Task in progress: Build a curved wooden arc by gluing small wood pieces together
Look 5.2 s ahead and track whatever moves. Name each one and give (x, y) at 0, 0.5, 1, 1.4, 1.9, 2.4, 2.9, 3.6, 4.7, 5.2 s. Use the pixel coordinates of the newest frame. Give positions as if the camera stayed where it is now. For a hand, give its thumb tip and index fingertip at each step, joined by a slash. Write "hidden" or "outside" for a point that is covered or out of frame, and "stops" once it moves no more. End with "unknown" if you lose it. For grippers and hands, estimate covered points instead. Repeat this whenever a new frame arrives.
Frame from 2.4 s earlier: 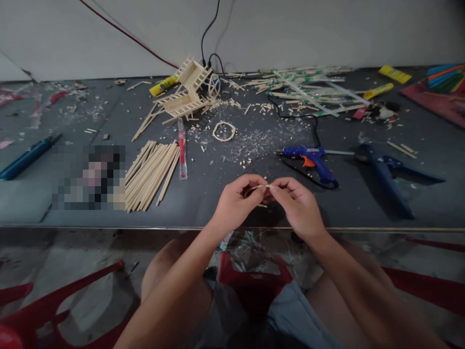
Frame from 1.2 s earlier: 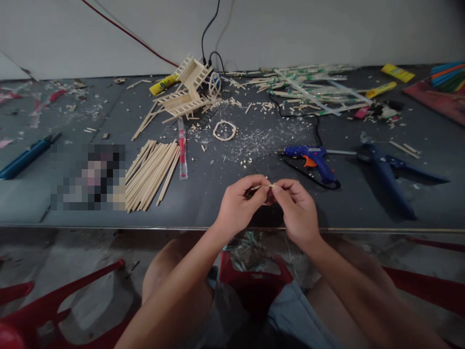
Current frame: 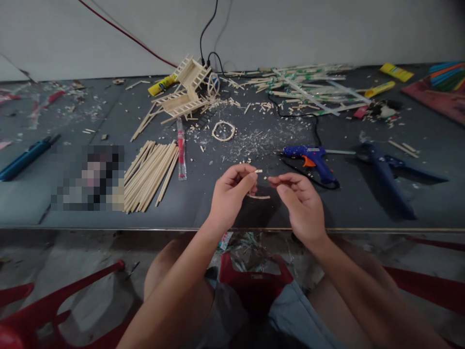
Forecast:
curved wooden arc: (254, 196) (248, 187) (254, 183) (253, 186) (257, 189) (251, 187) stops
blue hot glue gun: (310, 160) (310, 160) (310, 160) (310, 160) (310, 158) (321, 157) (332, 159) (311, 176) stops
right hand: (277, 186)/(280, 180) (268, 195)/(269, 193) (270, 197)/(272, 197) (298, 182)/(300, 178) (316, 170)/(319, 163) (312, 174)/(312, 167) (314, 179)/(309, 175) (294, 185)/(295, 184) (292, 186)/(298, 192) (291, 186)/(299, 193)

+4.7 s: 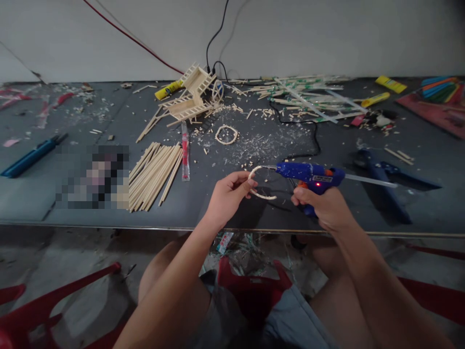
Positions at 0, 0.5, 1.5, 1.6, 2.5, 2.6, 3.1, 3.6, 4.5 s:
curved wooden arc: (252, 186) (252, 186) (236, 181) (235, 181) (226, 188) (225, 189) (233, 190) (262, 193) (271, 197)
blue hot glue gun: (311, 178) (311, 179) (306, 163) stops
left hand: (255, 180)/(256, 178) (256, 181)/(257, 178) (239, 174)/(238, 170) (237, 174)/(237, 171) (228, 182)/(230, 177) (227, 183)/(229, 178) (236, 183)/(238, 179) (265, 187)/(266, 183) (277, 191)/(277, 188)
right hand: (292, 188)/(298, 194) (291, 189)/(299, 196) (307, 164)/(301, 169) (313, 160)/(306, 163) (245, 177)/(242, 172) (245, 176)/(242, 175) (257, 183)/(258, 184) (292, 190)/(288, 188) (283, 193)/(284, 191)

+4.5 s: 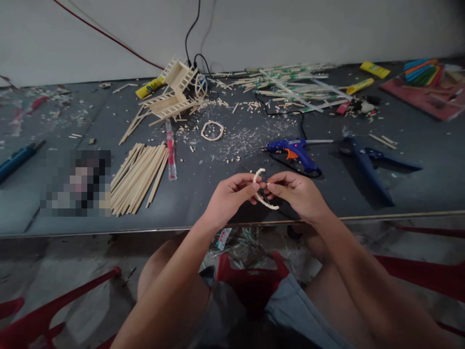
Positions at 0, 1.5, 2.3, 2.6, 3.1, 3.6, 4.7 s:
curved wooden arc: (256, 192) (254, 197) (253, 198) (254, 198) (250, 190) (249, 188) (256, 202)
small wood piece: (266, 184) (270, 179) (269, 179) (270, 179) (254, 166) (249, 160) (263, 184)
left hand: (261, 185)/(262, 182) (255, 193)/(262, 176) (256, 194)/(263, 177) (254, 194)/(263, 177) (255, 184)/(256, 172) (250, 176)/(250, 170) (258, 189)/(263, 185)
right hand: (268, 187)/(269, 184) (272, 184)/(275, 180) (271, 184)/(273, 180) (271, 184)/(273, 180) (277, 191)/(274, 176) (262, 198)/(261, 196) (266, 187)/(265, 184)

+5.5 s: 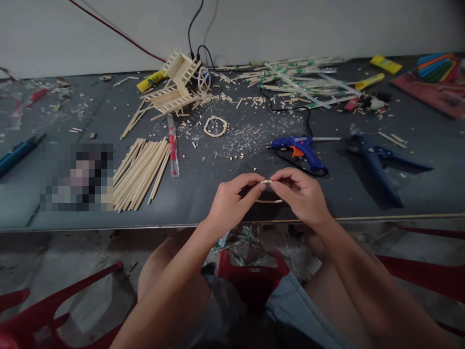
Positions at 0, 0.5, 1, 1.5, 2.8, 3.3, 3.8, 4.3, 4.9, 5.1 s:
curved wooden arc: (260, 199) (260, 198) (261, 197) (254, 197) (259, 200) (258, 200) (253, 185) (262, 185) (257, 181) (256, 180)
small wood piece: (267, 181) (267, 183) (267, 182) (260, 172) (268, 181) (268, 179) (251, 162) (259, 165) (246, 159) (244, 159)
left hand: (264, 187)/(266, 183) (262, 187)/(266, 184) (261, 187)/(266, 183) (260, 177)/(259, 175) (267, 186)/(269, 184) (266, 184)/(269, 183) (251, 169)/(249, 164) (254, 172)/(258, 169) (253, 170)/(253, 167) (251, 170)/(251, 164)

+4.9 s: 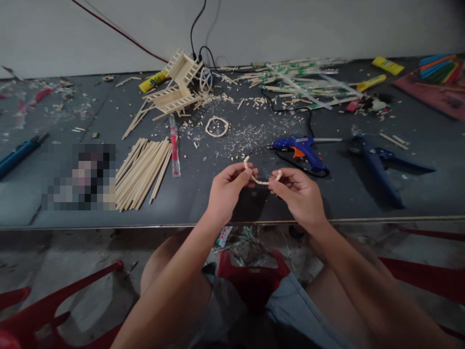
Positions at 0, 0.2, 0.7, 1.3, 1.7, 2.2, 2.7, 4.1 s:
curved wooden arc: (258, 181) (257, 181) (259, 181) (260, 179) (261, 179) (262, 179) (257, 180) (258, 195)
small wood piece: (247, 159) (246, 159) (246, 162) (247, 163) (247, 164) (249, 166) (248, 154) (267, 174)
left hand: (254, 171)/(254, 167) (252, 170)/(252, 165) (248, 167)/(246, 161) (249, 168)/(247, 162) (250, 169)/(247, 160) (251, 172)/(247, 162) (251, 170)/(249, 164) (256, 184)/(262, 177)

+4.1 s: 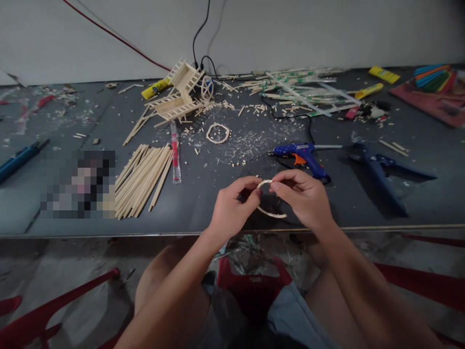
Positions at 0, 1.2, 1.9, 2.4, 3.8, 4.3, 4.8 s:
curved wooden arc: (260, 204) (260, 199) (247, 197) (237, 195) (236, 203) stops
blue hot glue gun: (300, 155) (300, 155) (300, 155) (307, 157) (305, 179) (300, 184) (300, 184)
small wood piece: (270, 181) (267, 185) (251, 169) (243, 169) stops
left hand: (258, 192)/(264, 184) (261, 191)/(266, 187) (249, 174)/(251, 172) (245, 172)/(248, 172) (242, 177)/(244, 177) stops
right hand: (271, 185)/(272, 182) (269, 186)/(267, 188) (299, 167)/(299, 164) (325, 160)/(329, 157) (283, 198)/(288, 194) (276, 199)/(289, 201) (276, 198)/(290, 202)

